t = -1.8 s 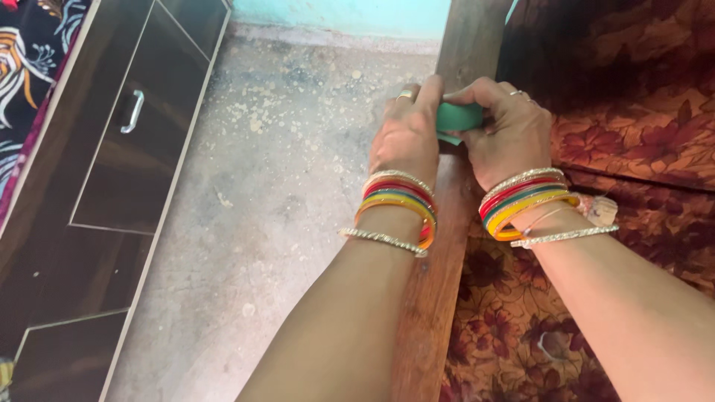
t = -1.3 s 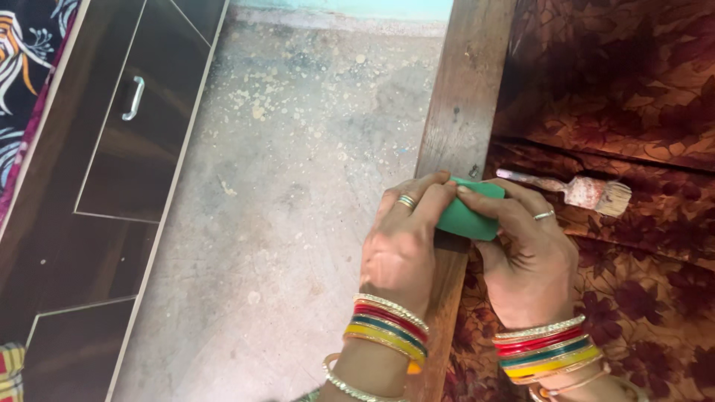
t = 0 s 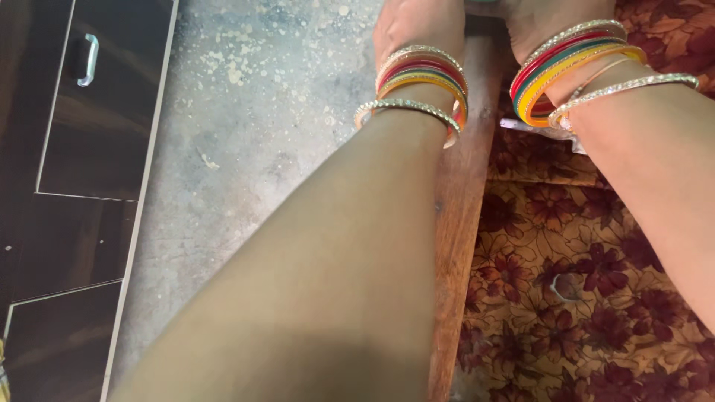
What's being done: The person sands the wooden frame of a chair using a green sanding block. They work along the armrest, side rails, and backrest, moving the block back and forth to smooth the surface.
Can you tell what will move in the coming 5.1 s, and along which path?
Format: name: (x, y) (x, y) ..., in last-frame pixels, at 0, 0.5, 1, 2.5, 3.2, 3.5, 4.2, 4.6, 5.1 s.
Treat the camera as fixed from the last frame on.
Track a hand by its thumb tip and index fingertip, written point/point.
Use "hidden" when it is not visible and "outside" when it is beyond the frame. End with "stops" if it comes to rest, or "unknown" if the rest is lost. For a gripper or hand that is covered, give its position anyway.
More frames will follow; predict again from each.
green sanding block: (483, 6) (515, 94) (536, 260) outside outside outside (493, 306) (505, 213) (486, 140)
left hand: outside/(434, 7) (473, 94)/(489, 71) (497, 256)/(523, 232) outside outside outside (435, 301)/(469, 287) (459, 212)/(489, 190) (439, 143)/(474, 118)

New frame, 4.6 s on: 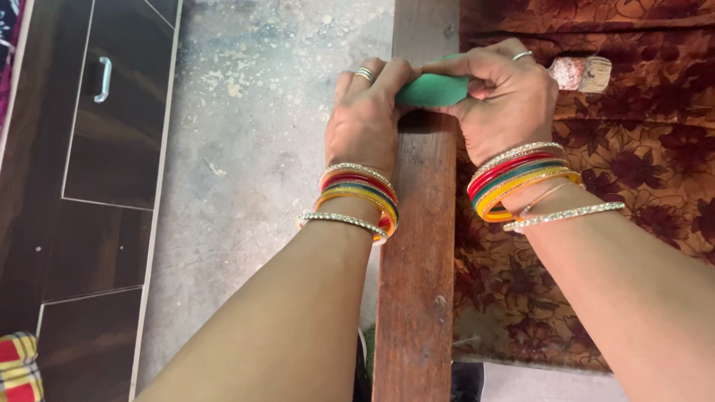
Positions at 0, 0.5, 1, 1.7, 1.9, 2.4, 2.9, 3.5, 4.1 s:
green sanding block: (432, 88) (413, 44) outside outside outside outside outside (445, 73) (453, 139)
left hand: (401, 100)/(414, 71) (380, 58)/(398, 29) (361, 11)/outside outside outside outside outside (406, 92)/(429, 57) (415, 155)/(435, 119)
right hand: (423, 96)/(431, 64) (408, 53)/(413, 23) (396, 2)/outside outside outside outside outside (466, 95)/(458, 52) (477, 164)/(468, 124)

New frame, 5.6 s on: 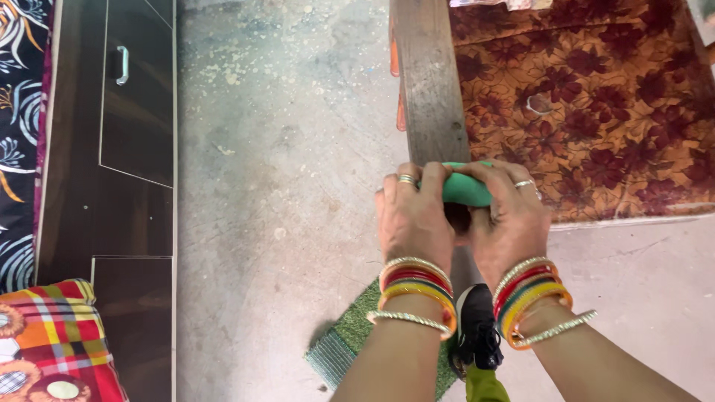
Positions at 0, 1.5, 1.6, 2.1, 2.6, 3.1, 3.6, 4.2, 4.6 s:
green sanding block: (465, 186) outside outside outside outside outside outside outside outside
left hand: (444, 216)/(444, 178) outside outside outside outside outside outside outside outside
right hand: (481, 202)/(469, 166) outside outside outside outside outside outside outside outside

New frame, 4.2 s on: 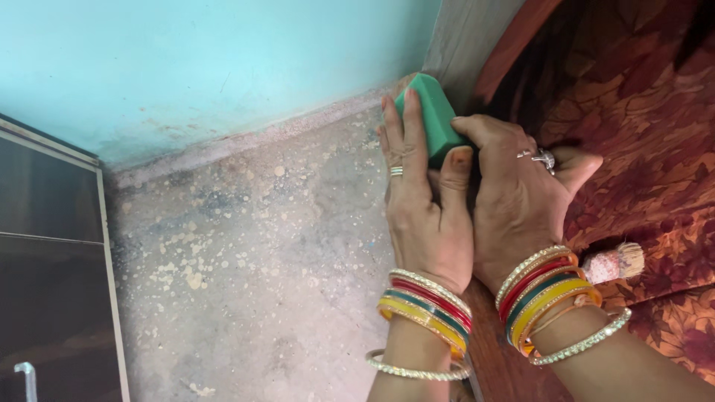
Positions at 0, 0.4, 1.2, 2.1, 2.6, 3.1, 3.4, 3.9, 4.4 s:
green sanding block: (431, 117) (439, 97) (507, 224) (465, 162) (475, 187) (593, 380) outside outside outside
left hand: (445, 141)/(403, 93) (441, 102)/(414, 60) (502, 217)/(513, 182) (451, 167)/(456, 136) (467, 193)/(470, 152) outside/(602, 375) outside outside outside
right hand: (454, 154)/(465, 121) (458, 156)/(463, 110) (523, 272)/(539, 226) (489, 195)/(479, 141) (482, 213)/(489, 156) (586, 396)/(597, 356) outside outside outside

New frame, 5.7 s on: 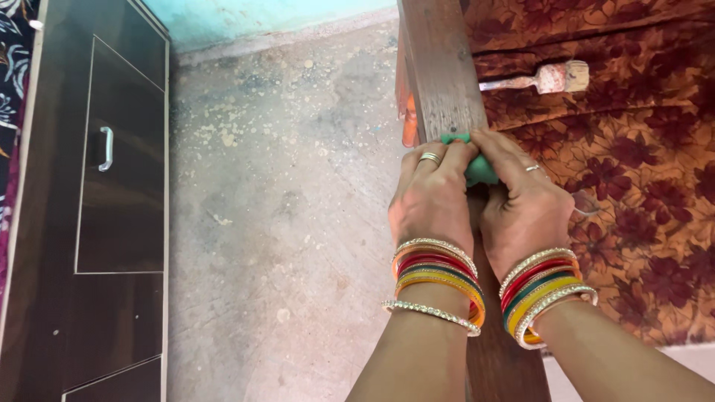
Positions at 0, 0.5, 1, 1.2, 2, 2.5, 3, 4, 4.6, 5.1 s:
green sanding block: (475, 163) (450, 35) outside outside outside (448, 15) (493, 156) outside outside (531, 382)
left hand: (458, 173)/(470, 145) (440, 54)/(447, 17) outside outside outside (428, 32)/outside (479, 159)/(491, 134) outside outside (509, 371)/(485, 303)
right hand: (495, 180)/(480, 131) (475, 58)/(457, 5) outside outside outside (453, 29)/outside (501, 179)/(491, 126) outside outside outside/(523, 383)

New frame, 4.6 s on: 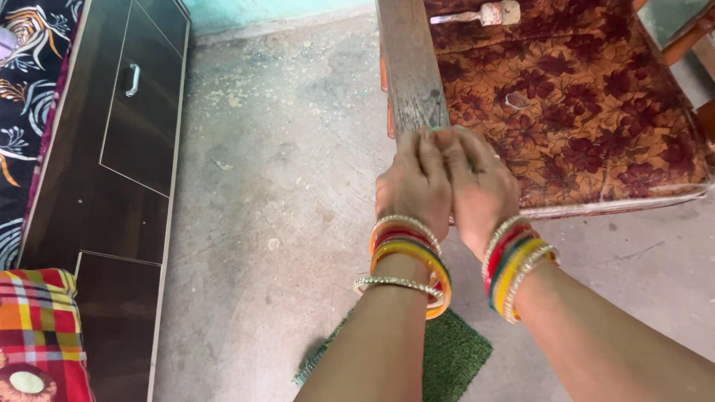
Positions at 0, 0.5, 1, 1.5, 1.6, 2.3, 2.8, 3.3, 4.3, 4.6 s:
green sanding block: (437, 134) (405, 64) (373, 2) outside outside outside outside outside outside outside
left hand: (431, 151)/(428, 141) (398, 75)/(381, 40) (372, 13)/outside outside outside outside outside outside outside outside
right hand: (451, 151)/(447, 137) (401, 67)/(391, 46) (375, 4)/outside outside outside outside outside outside outside outside

